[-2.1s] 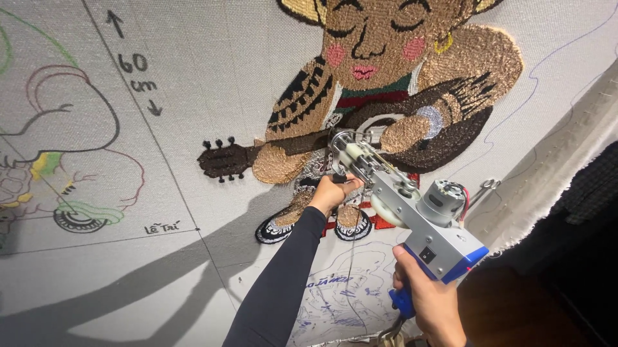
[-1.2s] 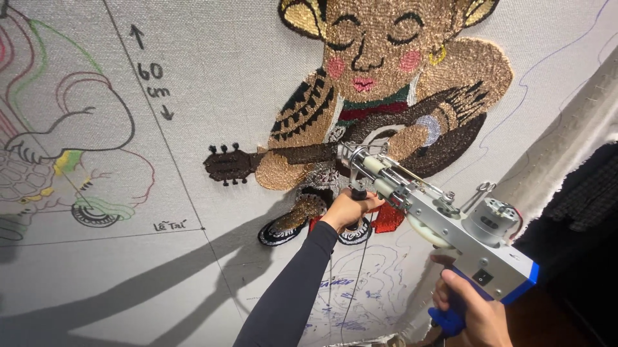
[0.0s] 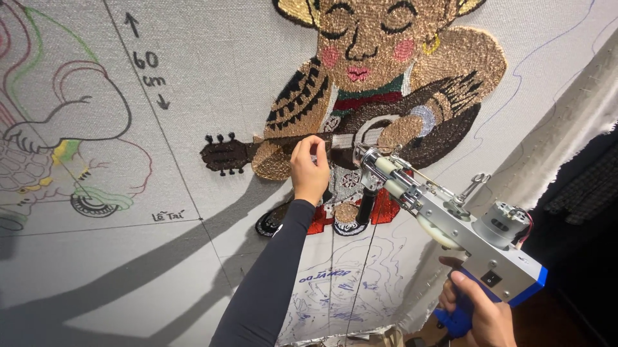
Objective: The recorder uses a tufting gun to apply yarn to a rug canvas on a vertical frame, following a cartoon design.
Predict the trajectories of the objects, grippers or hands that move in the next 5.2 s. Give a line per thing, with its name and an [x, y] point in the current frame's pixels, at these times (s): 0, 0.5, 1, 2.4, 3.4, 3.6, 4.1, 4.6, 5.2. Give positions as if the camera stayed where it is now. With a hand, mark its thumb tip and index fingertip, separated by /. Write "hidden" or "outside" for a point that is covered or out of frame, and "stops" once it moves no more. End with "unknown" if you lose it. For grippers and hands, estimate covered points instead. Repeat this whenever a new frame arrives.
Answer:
grey and blue tufting gun: [449, 231] [445, 231] [440, 229] [431, 222] [427, 220] [417, 215] [400, 210] [402, 207] [404, 207]
left hand: [323, 144]/[321, 145] [329, 152]/[323, 152] [330, 152]/[325, 151] [370, 206]/[368, 207] [371, 205]/[368, 207] [368, 199]/[365, 198] [355, 189]/[350, 191] [354, 182]/[348, 188] [353, 180]/[351, 183]
right hand: [456, 274]/[446, 261] [452, 274]/[442, 261] [449, 273]/[440, 261] [437, 264]/[434, 263] [432, 260]/[431, 262] [418, 253]/[421, 256] [390, 245]/[395, 251] [391, 241]/[396, 246] [392, 243]/[396, 245]

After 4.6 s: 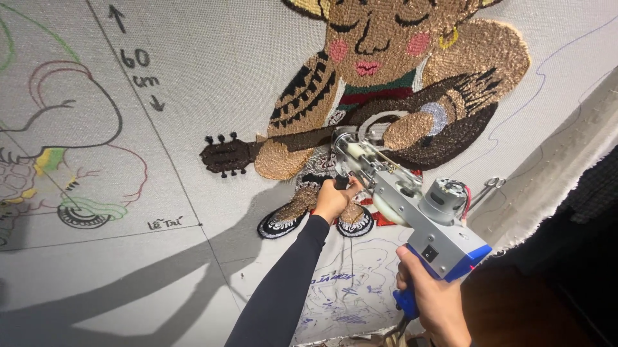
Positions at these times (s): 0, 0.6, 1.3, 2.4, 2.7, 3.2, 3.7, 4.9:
grey and blue tufting gun: [412, 212] [415, 213] [420, 213] [447, 231] [447, 231] [432, 224] [415, 216] [421, 213]
left hand: [361, 184]/[355, 189] [360, 182]/[358, 185] [361, 187]/[361, 179] [385, 215]/[383, 213] [384, 214]/[383, 213] [376, 205]/[375, 208] [363, 190]/[362, 195] [363, 180]/[363, 184]
right hand: [402, 251]/[406, 255] [403, 252]/[407, 255] [415, 254]/[417, 255] [453, 277]/[449, 277] [452, 276]/[450, 279] [431, 268]/[433, 269] [405, 257]/[410, 263] [410, 252]/[414, 255]

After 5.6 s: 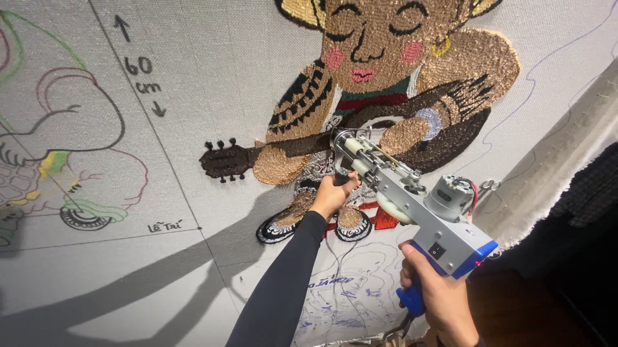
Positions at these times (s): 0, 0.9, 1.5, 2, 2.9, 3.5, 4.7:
grey and blue tufting gun: [415, 210] [465, 233] [466, 242] [461, 239] [446, 231] [443, 231] [412, 215]
left hand: [359, 177]/[358, 187] [391, 205]/[390, 198] [334, 152]/[333, 155] [344, 176]/[342, 173] [381, 216]/[377, 197] [380, 210]/[379, 210] [363, 195]/[359, 191]
right hand: [407, 249]/[410, 254] [478, 283]/[467, 276] [476, 290]/[461, 276] [469, 286]/[460, 278] [457, 279]/[456, 282] [452, 278]/[450, 281] [405, 257]/[407, 256]

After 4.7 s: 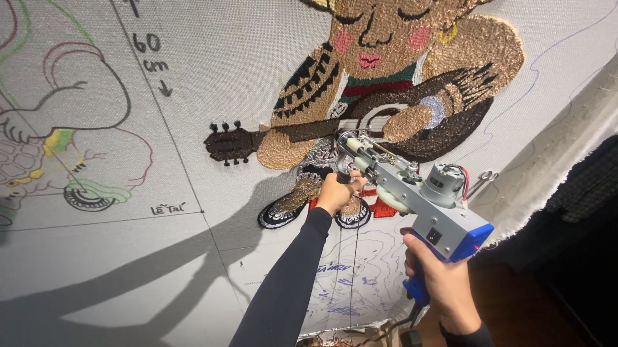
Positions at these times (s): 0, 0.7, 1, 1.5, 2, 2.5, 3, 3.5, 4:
grey and blue tufting gun: [413, 200] [414, 199] [417, 200] [414, 197] [414, 192] [417, 193] [426, 199] [452, 204] [458, 213]
left hand: [364, 182]/[360, 177] [363, 177]/[362, 179] [363, 175]/[359, 179] [362, 170]/[360, 172] [362, 167]/[358, 171] [362, 166]/[359, 167] [369, 176]/[368, 166] [385, 185]/[385, 187] [386, 198]/[383, 198]
right hand: [407, 237]/[409, 237] [406, 236]/[411, 239] [408, 236]/[412, 238] [408, 234]/[410, 236] [409, 232]/[411, 237] [411, 231]/[415, 236] [426, 238]/[427, 236] [462, 249]/[455, 248] [468, 259]/[451, 248]

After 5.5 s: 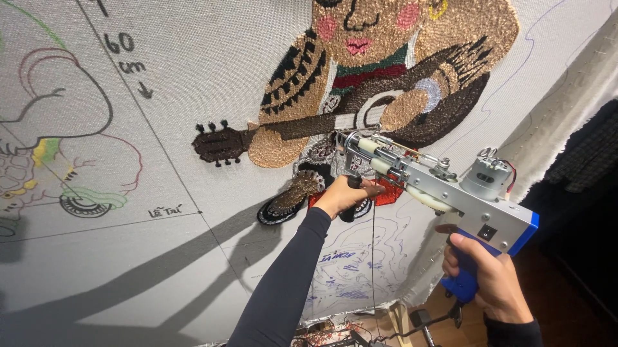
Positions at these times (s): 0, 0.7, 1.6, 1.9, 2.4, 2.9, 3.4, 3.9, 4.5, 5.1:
grey and blue tufting gun: [444, 195] [409, 184] [411, 176] [411, 177] [413, 176] [417, 176] [428, 180] [463, 189] [460, 197] [456, 199]
left hand: [382, 193]/[376, 191] [363, 167]/[359, 172] [355, 158]/[356, 157] [355, 156]/[356, 157] [357, 152]/[357, 153] [358, 152]/[360, 150] [369, 162]/[370, 156] [385, 166]/[386, 166] [328, 128]/[337, 132] [342, 155]/[342, 154]
right hand: [455, 237]/[451, 240] [409, 223]/[413, 225] [408, 216]/[413, 220] [408, 217]/[413, 221] [412, 216]/[414, 221] [414, 217]/[416, 220] [431, 225]/[425, 223] [476, 238]/[459, 230] [475, 245]/[464, 243] [471, 246]/[468, 252]

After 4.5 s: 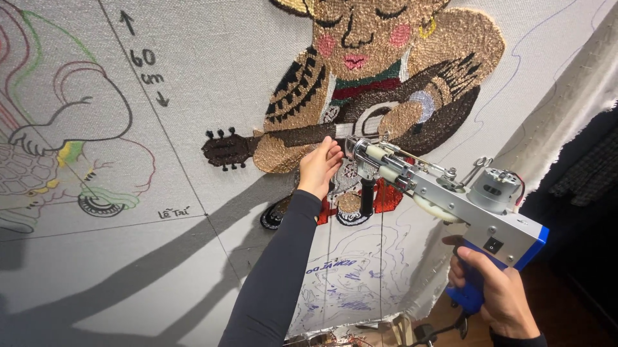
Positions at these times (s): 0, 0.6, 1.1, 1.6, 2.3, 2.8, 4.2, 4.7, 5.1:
grey and blue tufting gun: [449, 204] [445, 206] [449, 205] [442, 204] [439, 201] [429, 195] [406, 191] stops
left hand: [327, 139]/[335, 144] [340, 165]/[340, 164] [337, 143]/[334, 144] [354, 185]/[351, 178] [379, 191]/[377, 190] [374, 186]/[371, 186] [356, 167]/[351, 176] [356, 163]/[351, 176] [355, 162]/[352, 166]
right hand: [463, 250]/[453, 248] [458, 251]/[457, 256] [461, 251]/[455, 251] [454, 249]/[447, 248] [450, 243]/[436, 239] [434, 237]/[424, 233] [399, 228]/[402, 229] stops

